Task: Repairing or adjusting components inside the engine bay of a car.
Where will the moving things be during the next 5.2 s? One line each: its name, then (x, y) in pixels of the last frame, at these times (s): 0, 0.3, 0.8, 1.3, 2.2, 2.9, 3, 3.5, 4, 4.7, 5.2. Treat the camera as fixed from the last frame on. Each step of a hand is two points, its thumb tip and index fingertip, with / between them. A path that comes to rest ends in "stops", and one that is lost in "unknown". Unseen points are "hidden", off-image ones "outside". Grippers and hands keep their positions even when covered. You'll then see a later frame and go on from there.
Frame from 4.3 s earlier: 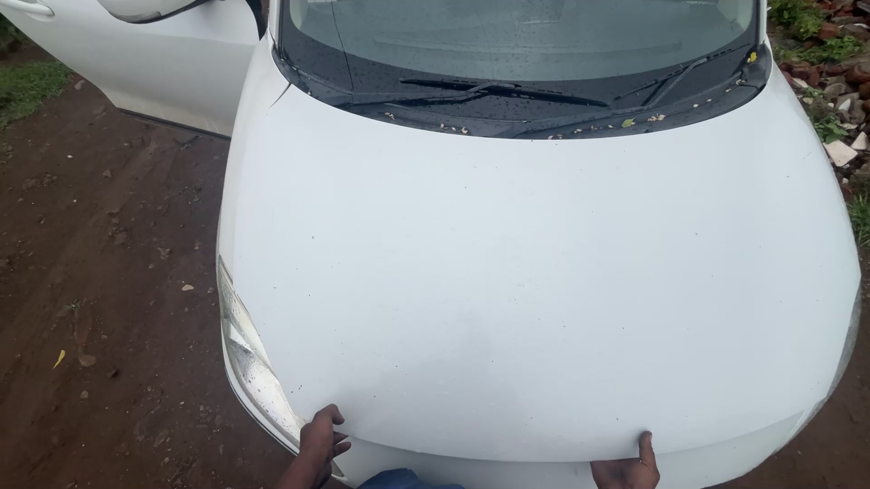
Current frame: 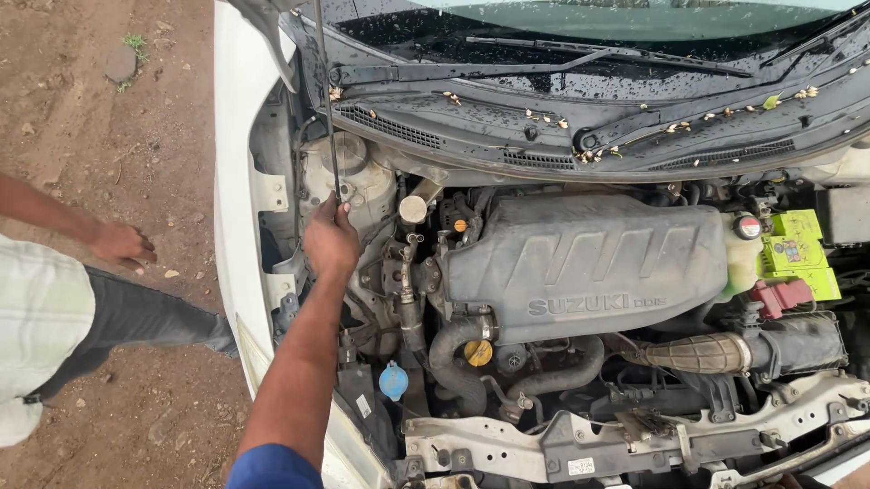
black hood prop rod: (328, 102) (335, 108) (335, 110) (338, 115) (314, 127) stops
green and yellow screwdriver: hidden hidden hidden hidden outside outside outside outside (780, 398) (622, 402) (606, 405)
left hand: (345, 207)/(335, 196) (352, 199)/(344, 187) (351, 197)/(344, 184) (351, 196)/(343, 182) (514, 179)/(508, 169) (471, 106)/(491, 108) (449, 114)/(466, 114) (436, 93)/(435, 102) (266, 155)/(275, 150) (315, 102)/(315, 112) (306, 94)/(315, 100)

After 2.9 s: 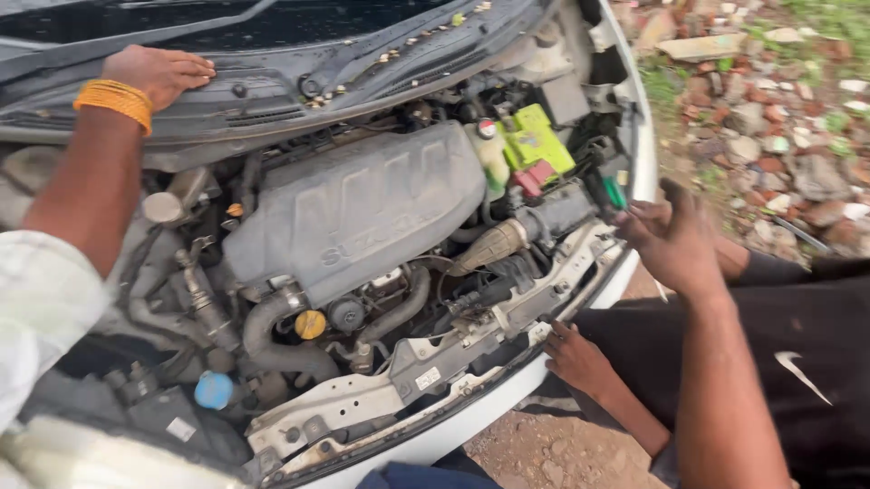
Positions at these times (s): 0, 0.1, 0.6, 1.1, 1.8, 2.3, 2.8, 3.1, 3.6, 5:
green and yellow screwdriver: (631, 225) (622, 220) (604, 206) (513, 238) (398, 289) (386, 297) (398, 289) (405, 294) (403, 295) (336, 275)
left hand: (181, 78)/(207, 76) (157, 91)/(181, 88) (134, 73)/(140, 83) outside outside outside outside/(199, 459) outside/(203, 474) outside/(203, 466) outside
right hand: (634, 211)/(665, 184) (614, 218)/(647, 191) (592, 211)/(608, 202) (563, 234)/(546, 235) (394, 370)/(367, 328) (370, 379)/(349, 336) (389, 374)/(364, 338) (397, 376)/(374, 341) (396, 378)/(372, 342) (314, 310)/(310, 300)

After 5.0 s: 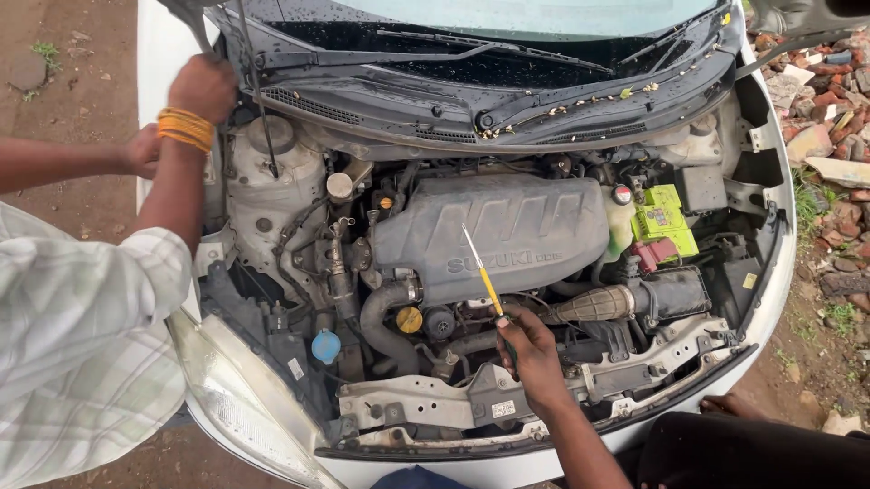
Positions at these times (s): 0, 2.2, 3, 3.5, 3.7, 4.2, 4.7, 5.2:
green and yellow screwdriver: (495, 302) (495, 370) (482, 459) (548, 388) (539, 391) (526, 397) (509, 405) (501, 388)
left hand: (234, 102)/(233, 97) (418, 336)/(391, 304) (492, 258)/(495, 286) (495, 401)/(480, 391) (489, 403)/(473, 393) (440, 420)/(472, 380) (462, 430)/(479, 385) (431, 409)/(433, 399)
right hand: (501, 325)/(492, 315) (502, 386)/(488, 381) (481, 424)/(459, 417) (562, 393)/(567, 361) (542, 403)/(547, 369) (527, 405)/(528, 370) (505, 420)/(509, 386) (522, 403)/(528, 377)

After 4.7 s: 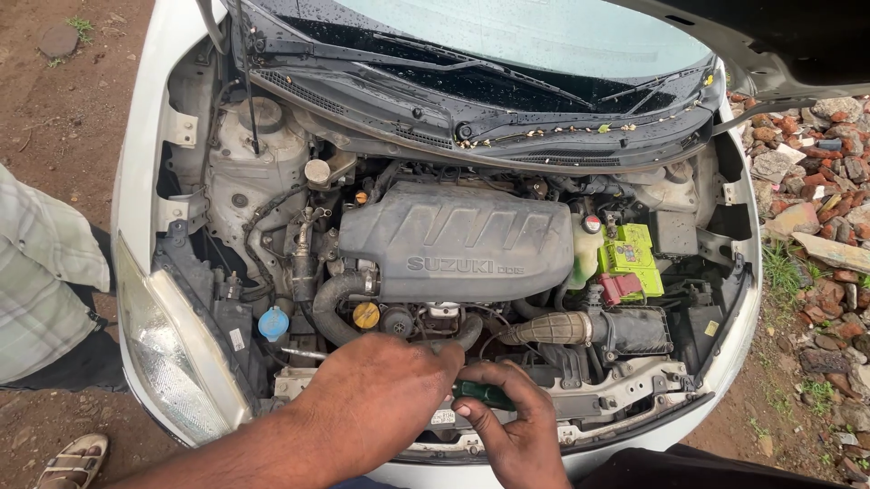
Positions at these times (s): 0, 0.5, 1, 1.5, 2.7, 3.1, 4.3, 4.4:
green and yellow screwdriver: (459, 388) (457, 375) (464, 345) (448, 201) (428, 175) (427, 183) stops
small black washer nozzle: (417, 111) (417, 111) (417, 111) (417, 111) (418, 135) (416, 126) hidden hidden
left hand: (411, 401)/(434, 363) (386, 378)/(390, 371) (417, 340)/(415, 340) (388, 125)/(391, 105) (418, 130)/(412, 135) (421, 133)/(416, 132) unknown
right hand: (454, 404)/(464, 374) (476, 397)/(485, 374) (475, 365)/(481, 348) (453, 209)/(450, 208) (429, 183)/(431, 175) (427, 191)/(430, 182) (428, 193)/(426, 194) (429, 194)/(427, 195)

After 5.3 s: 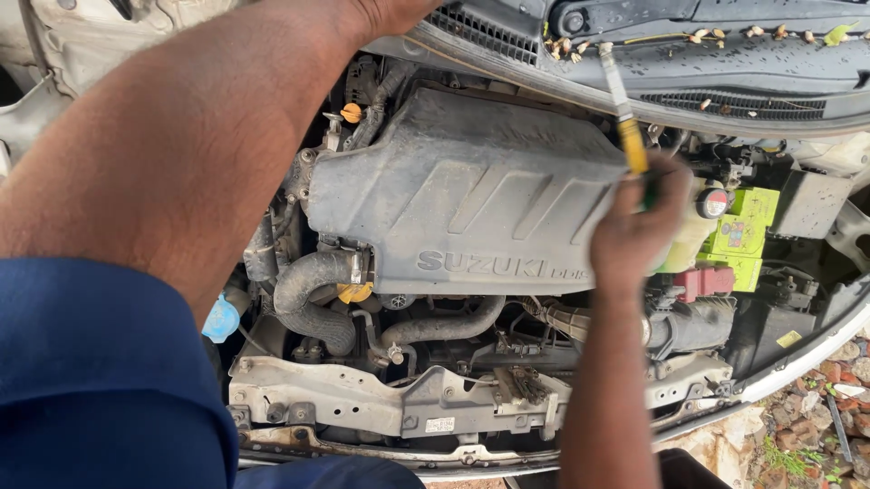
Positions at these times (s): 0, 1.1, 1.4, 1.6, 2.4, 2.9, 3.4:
green and yellow screwdriver: (635, 152) (647, 90) (639, 95) (651, 94) (660, 110) (651, 91) (651, 96)
left hand: (312, 87)/(308, 68) outside outside outside outside outside outside
right hand: (631, 182)/(637, 165) (659, 108)/(663, 80) (654, 108)/(658, 84) (664, 112)/(669, 86) (671, 124)/(682, 96) (663, 109)/(665, 86) (663, 110)/(665, 89)

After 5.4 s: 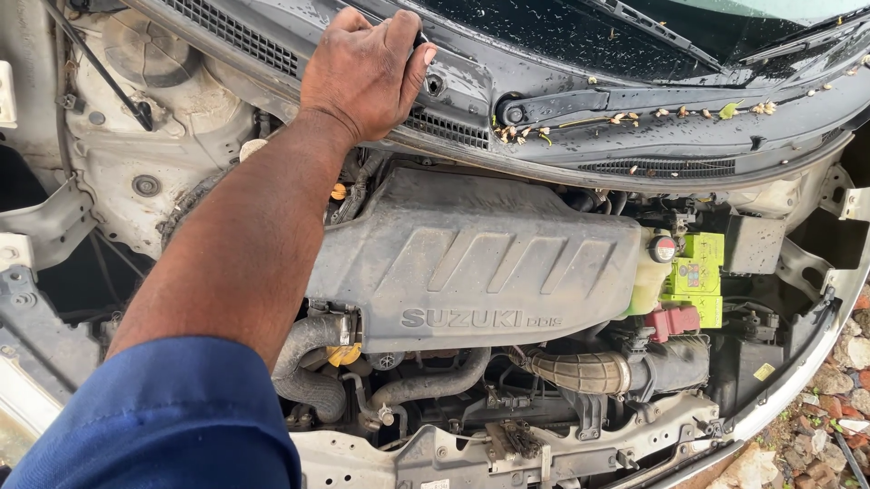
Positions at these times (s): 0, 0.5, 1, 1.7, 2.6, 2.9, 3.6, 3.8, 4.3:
green and yellow screwdriver: hidden hidden (462, 323) (423, 291) (397, 238) (399, 235) (396, 234) (391, 214) (409, 233)
small black washer nozzle: (420, 41) (420, 41) (387, 139) (349, 251) hidden hidden hidden hidden hidden
left hand: (431, 51)/(407, 45) (431, 51)/(410, 46) (417, 39)/(394, 44) (361, 256)/(353, 254) (386, 194)/(375, 195) (383, 200)/(376, 204) (384, 200)/(375, 208) (384, 202)/(374, 206) (382, 201)/(373, 201)

